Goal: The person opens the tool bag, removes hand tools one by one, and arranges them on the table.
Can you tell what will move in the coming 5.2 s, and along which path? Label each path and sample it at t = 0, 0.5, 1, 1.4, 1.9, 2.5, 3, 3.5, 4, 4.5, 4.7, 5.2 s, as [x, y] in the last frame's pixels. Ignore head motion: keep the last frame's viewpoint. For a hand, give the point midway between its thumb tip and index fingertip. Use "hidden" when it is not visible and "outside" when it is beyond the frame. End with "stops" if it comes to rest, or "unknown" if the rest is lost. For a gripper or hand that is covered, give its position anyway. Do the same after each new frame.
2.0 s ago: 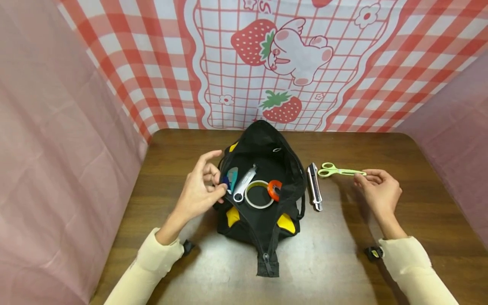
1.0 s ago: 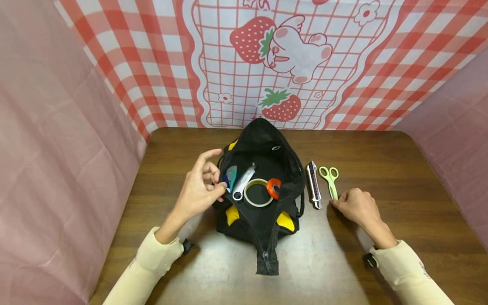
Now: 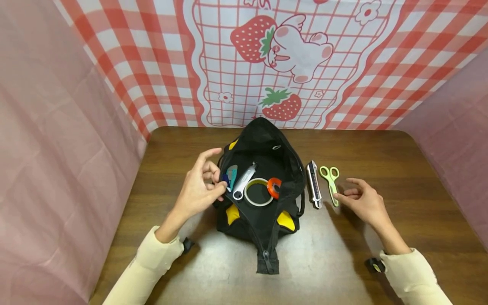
orange tape roll: [274, 188] [274, 188] [274, 188] [274, 188] [270, 186] [271, 187] [269, 179] [266, 171] [270, 167] [292, 159] [304, 160] [332, 161]
right hand: [343, 186] [330, 154] [264, 157] [261, 165] [266, 178] [270, 182] [268, 175] [264, 169] [271, 165] [301, 162] [313, 163] [342, 166]

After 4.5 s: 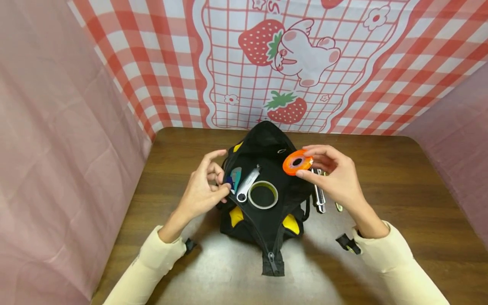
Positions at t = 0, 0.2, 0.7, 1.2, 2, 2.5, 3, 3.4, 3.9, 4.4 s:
orange tape roll: [298, 163] [310, 164] [338, 165] [358, 174] [359, 188] [357, 191] stops
right hand: [306, 165] [319, 167] [347, 170] [365, 179] [365, 189] [362, 186] [363, 187] [366, 185] [356, 166] [311, 165]

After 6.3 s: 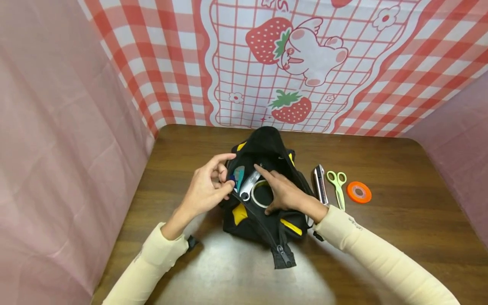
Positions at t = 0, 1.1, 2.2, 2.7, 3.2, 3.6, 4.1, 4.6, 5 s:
white tape roll with yellow core: [264, 194] [267, 183] [301, 167] [337, 174] [364, 178] [388, 181] [398, 188] [394, 194] [393, 195]
right hand: [264, 188] [269, 175] [307, 162] [343, 168] [370, 172] [395, 175] [406, 181] [402, 185] [399, 186]

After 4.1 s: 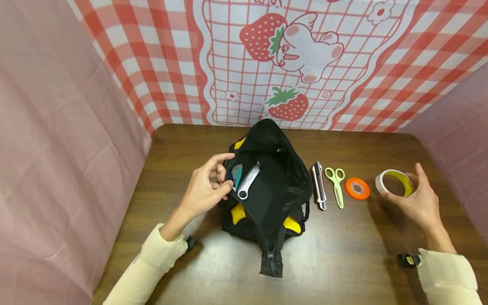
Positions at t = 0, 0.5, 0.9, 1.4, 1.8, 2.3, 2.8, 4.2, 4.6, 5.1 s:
right hand: [404, 177] [400, 181] [397, 182] [400, 177] [383, 155] [338, 155] [290, 153] [242, 182] [241, 185] [240, 188]

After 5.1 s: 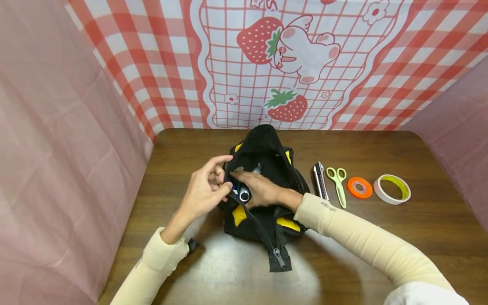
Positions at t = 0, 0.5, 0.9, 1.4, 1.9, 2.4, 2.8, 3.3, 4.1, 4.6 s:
blue and white glue stick: [233, 186] [236, 189] [241, 190] [247, 188] [254, 178] [269, 167] [311, 157] [350, 156] [414, 172] [425, 181]
right hand: [241, 190] [243, 190] [246, 188] [251, 185] [259, 174] [276, 166] [316, 156] [356, 158] [418, 170] [427, 179]

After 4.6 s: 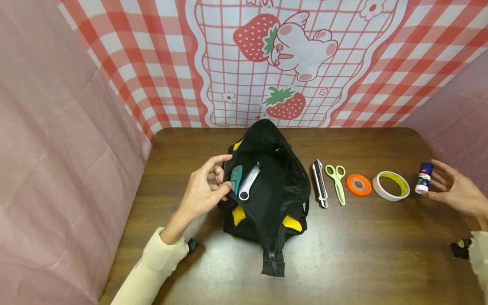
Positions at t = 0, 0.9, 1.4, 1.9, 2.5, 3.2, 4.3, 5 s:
blue and white glue stick: [424, 178] [416, 187] [417, 187] [412, 187] stops
right hand: [426, 176] [415, 184] [418, 183] [418, 182] [424, 178] [378, 138] [260, 160] [255, 175]

